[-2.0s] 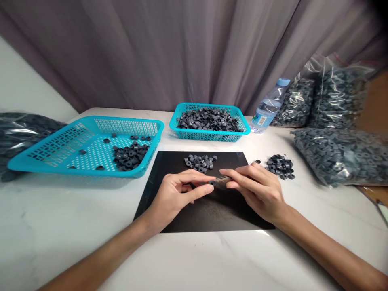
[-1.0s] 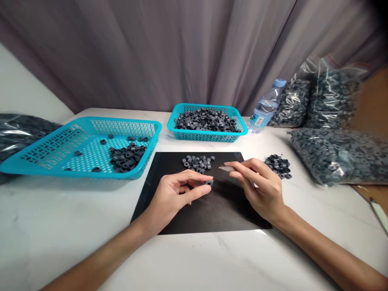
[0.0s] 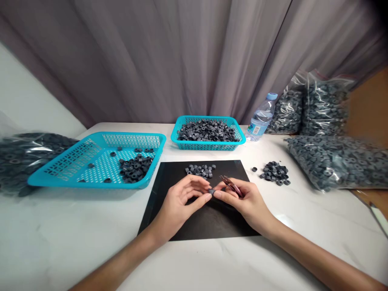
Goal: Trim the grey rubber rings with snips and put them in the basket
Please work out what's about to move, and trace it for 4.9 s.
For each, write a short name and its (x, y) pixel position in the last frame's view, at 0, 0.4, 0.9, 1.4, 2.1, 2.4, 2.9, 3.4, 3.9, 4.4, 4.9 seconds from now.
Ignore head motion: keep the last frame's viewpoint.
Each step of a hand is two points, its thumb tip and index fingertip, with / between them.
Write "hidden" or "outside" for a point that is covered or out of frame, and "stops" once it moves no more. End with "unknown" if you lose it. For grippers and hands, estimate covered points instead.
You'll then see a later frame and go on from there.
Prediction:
small metal snips: (230, 185) (234, 174) (257, 163) (223, 172) (220, 180) (228, 177) (227, 181) (226, 182) (226, 182) (227, 184) (229, 184)
small bunch of grey rubber rings: (200, 171) (200, 171) (200, 171) (200, 171) (201, 174) (199, 177) (191, 180) (191, 183) (192, 185) (192, 191) (187, 175)
left hand: (211, 196)/(208, 186) (197, 184)/(200, 185) (187, 174)/(189, 179) (196, 183)/(189, 162) (211, 179)/(211, 169) (205, 176)/(207, 176) (195, 181)/(199, 176) (200, 185)/(203, 171) (202, 189)/(204, 170) (210, 195)/(209, 179) (214, 198)/(218, 191)
right hand: (215, 194)/(215, 195) (231, 175)/(228, 175) (263, 165)/(261, 167) (228, 174)/(217, 169) (220, 182)/(206, 177) (223, 175)/(215, 180) (220, 185)/(223, 185) (222, 185)/(224, 182) (223, 183)/(219, 181) (219, 187)/(218, 186) (220, 191)/(216, 193)

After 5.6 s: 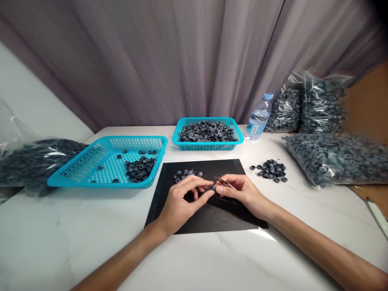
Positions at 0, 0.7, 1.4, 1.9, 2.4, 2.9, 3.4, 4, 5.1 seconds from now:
small metal snips: (225, 183) (223, 187) (223, 186) (223, 186) (220, 182) (216, 183) (216, 183) (217, 186) (217, 186)
right hand: (217, 189)/(216, 191) (217, 192)/(218, 194) (217, 192)/(217, 194) (218, 190)/(216, 193) (224, 186)/(219, 183) (223, 189)/(215, 175) (223, 189)/(214, 175) (223, 188)/(214, 176) (222, 189)/(219, 180)

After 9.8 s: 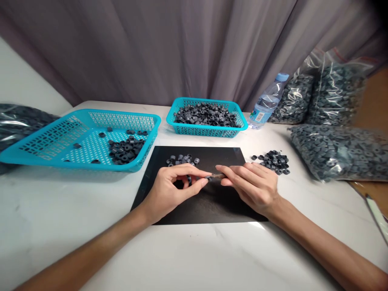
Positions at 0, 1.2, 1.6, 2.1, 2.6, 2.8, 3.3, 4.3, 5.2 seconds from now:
small metal snips: (218, 175) (228, 173) (227, 172) (226, 173) (225, 174) (223, 174) (224, 177) stops
left hand: (206, 182)/(212, 178) (207, 182)/(212, 178) (208, 184)/(212, 178) (208, 187)/(213, 180) (208, 186)/(212, 180) (207, 186)/(211, 180) (208, 188)/(211, 181) (205, 180)/(210, 180) (210, 191)/(210, 184)
right hand: (223, 179)/(220, 169) (214, 177)/(213, 181) (215, 177)/(217, 183) (214, 178)/(217, 184) (214, 176)/(217, 185) (214, 176)/(215, 185) (213, 181)/(215, 188) (212, 181)/(215, 188) (212, 181)/(212, 187)

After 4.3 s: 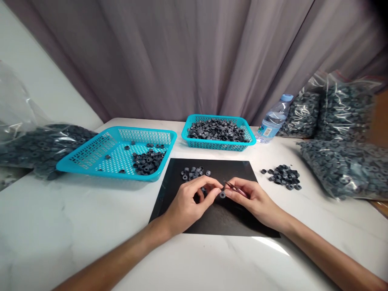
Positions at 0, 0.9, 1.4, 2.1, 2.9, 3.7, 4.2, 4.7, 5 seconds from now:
small metal snips: (235, 188) (235, 189) (236, 189) (233, 181) (230, 182) (228, 185) stops
grey rubber ring: (222, 194) (223, 194) (224, 195) (220, 193) (221, 184) (221, 187) stops
left hand: (219, 190)/(224, 191) (224, 201)/(224, 194) (225, 201)/(225, 195) (225, 197)/(219, 193) (221, 191)/(225, 180) (220, 191)/(227, 184) stops
right hand: (226, 191)/(228, 198) (226, 191)/(225, 197) (227, 191)/(226, 198) (235, 184)/(223, 183) (236, 187)/(229, 177) stops

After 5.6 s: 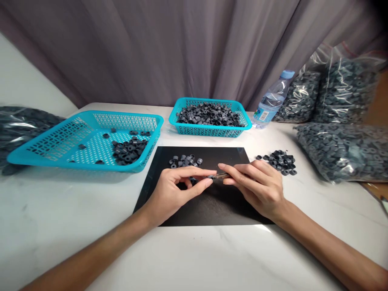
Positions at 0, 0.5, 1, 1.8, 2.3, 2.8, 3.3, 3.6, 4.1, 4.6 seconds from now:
grey rubber ring: (212, 177) (212, 178) (213, 179) (215, 181) (215, 180) (215, 180) (215, 181) stops
right hand: (229, 178)/(219, 164) (226, 179)/(219, 164) (226, 179)/(221, 167) (227, 179)/(222, 170) (230, 178)/(221, 166) (228, 180)/(222, 168) (228, 179)/(220, 166) (228, 180)/(219, 168) (228, 181)/(223, 173) (229, 181)/(223, 170)

